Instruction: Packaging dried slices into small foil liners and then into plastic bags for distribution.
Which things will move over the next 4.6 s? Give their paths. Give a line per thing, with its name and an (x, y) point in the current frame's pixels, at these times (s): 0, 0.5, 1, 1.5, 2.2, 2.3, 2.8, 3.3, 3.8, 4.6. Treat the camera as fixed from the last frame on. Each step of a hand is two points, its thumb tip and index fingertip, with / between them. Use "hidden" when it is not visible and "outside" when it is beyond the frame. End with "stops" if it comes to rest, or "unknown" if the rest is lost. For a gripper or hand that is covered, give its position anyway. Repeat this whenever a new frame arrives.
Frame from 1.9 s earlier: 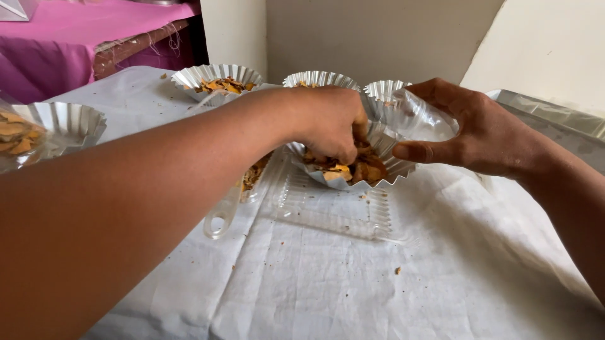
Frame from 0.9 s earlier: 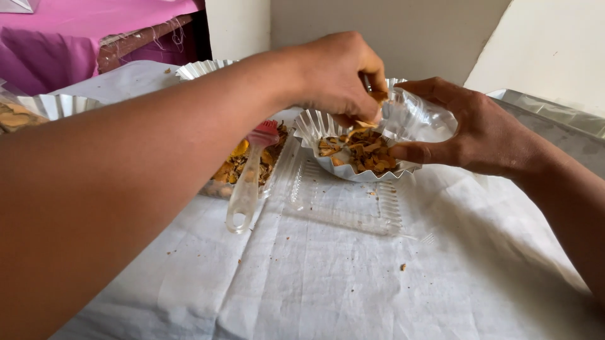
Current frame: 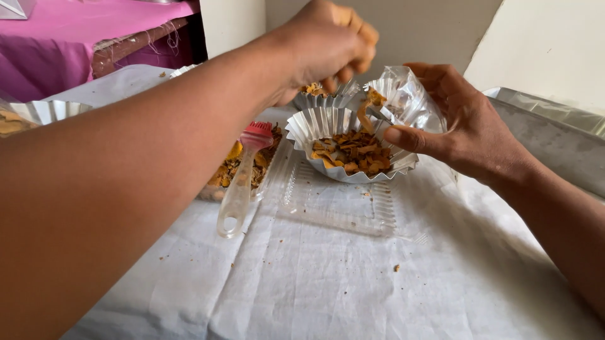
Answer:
clear plastic bag: (412, 104) (412, 109) (451, 83) (448, 96) (445, 110) (443, 110) (423, 115) (411, 120) (415, 116) (421, 104)
handful of dried orange slices: hidden hidden hidden (368, 154) (367, 138) (366, 111) (379, 95) (378, 108) (384, 116) hidden
left hand: (368, 65)/(378, 57) (386, 85)/(374, 88) (482, 14)/(443, 89) (377, 180)/(367, 156) (351, 145)/(352, 139) (355, 129)/(357, 121) (399, 93)/(394, 91) (370, 109)/(378, 86) (381, 93)/(382, 81) (410, 119)/(392, 120)
right hand: (392, 136)/(402, 74) (388, 143)/(402, 70) (419, 110)/(457, 26) (425, 121)/(449, 50) (421, 142)/(433, 66) (419, 145)/(431, 68) (394, 155)/(418, 64) (383, 157)/(392, 77) (388, 154)/(407, 59) (398, 140)/(455, 17)

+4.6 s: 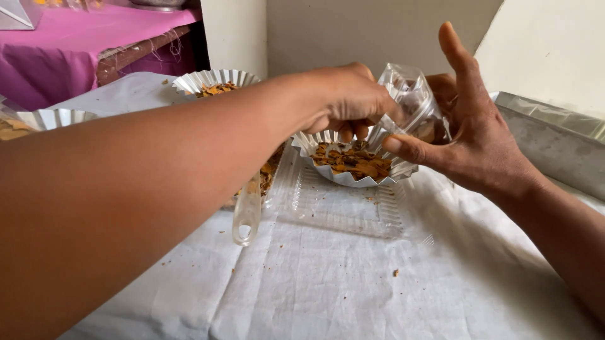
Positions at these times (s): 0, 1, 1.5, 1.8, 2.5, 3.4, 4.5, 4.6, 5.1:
clear plastic bag: (416, 109) (425, 118) (416, 122) (418, 121) (422, 107) (446, 95) (437, 93) (435, 95) (449, 101)
handful of dried orange slices: (357, 162) (375, 162) (384, 90) (384, 113) (414, 122) hidden hidden hidden hidden
handful of dried orange slices: hidden hidden (349, 168) (349, 168) (349, 168) (363, 166) (403, 67) (410, 59) hidden
left hand: (406, 123)/(388, 124) (370, 169)/(364, 164) (385, 107)/(377, 105) (400, 105)/(387, 92) (403, 107)/(391, 111) (370, 177)/(369, 155) (429, 51)/(423, 60) (421, 43)/(420, 49) (482, 68)/(400, 85)
right hand: (394, 144)/(448, 23) (401, 152)/(432, 43) (394, 156)/(423, 48) (390, 158)/(425, 48) (400, 146)/(444, 32) (420, 127)/(463, 28) (408, 127)/(458, 23) (410, 123)/(458, 27) (416, 121)/(474, 22)

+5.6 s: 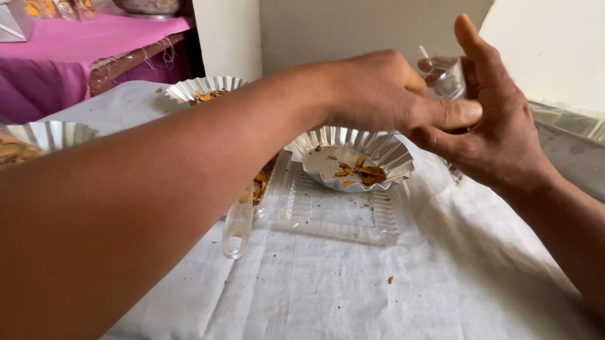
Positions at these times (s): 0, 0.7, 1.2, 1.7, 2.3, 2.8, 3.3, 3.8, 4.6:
clear plastic bag: (448, 91) (446, 95) (446, 94) (443, 95) (450, 96) (427, 121) (430, 110) (435, 108) (437, 106)
left hand: (480, 98)/(422, 126) (336, 136)/(337, 143) (361, 154)/(367, 161) (357, 163)/(370, 167) (349, 180)/(357, 179) (352, 138)/(357, 132) (377, 77)/(384, 76) (351, 160)/(358, 162) (362, 163)/(365, 161)
right hand: (413, 126)/(464, 17) (416, 113)/(460, 30) (417, 112)/(459, 31) (416, 112)/(455, 31) (420, 124)/(462, 19) (399, 152)/(425, 42) (402, 141)/(438, 35) (408, 129)/(447, 35) (411, 130)/(448, 35)

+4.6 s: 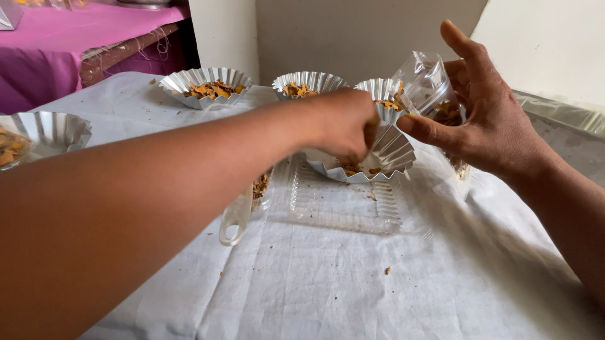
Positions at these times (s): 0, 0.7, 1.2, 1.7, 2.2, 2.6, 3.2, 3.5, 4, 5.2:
left hand: (358, 155)/(361, 153) (346, 119)/(359, 121) (365, 164)/(358, 163) (363, 169)/(349, 161) (370, 165)/(362, 153) (342, 143)/(353, 141) (378, 81)/(374, 82) (336, 168)/(344, 162) (348, 156)/(359, 168) (388, 56)/(403, 60)

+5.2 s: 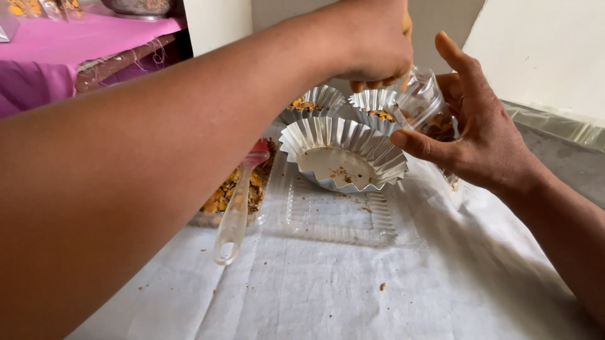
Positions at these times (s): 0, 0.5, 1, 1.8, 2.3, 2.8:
clear plastic bag: (427, 111) (430, 109) (428, 107) (456, 101) hidden hidden
left hand: (383, 71)/(398, 75) (340, 178)/(339, 180) (380, 79)/(374, 83) (476, 115)/(430, 133) unknown
right hand: (402, 140)/(440, 34) (404, 136)/(453, 27) (403, 139)/(451, 25) (407, 129)/(491, 8) unknown

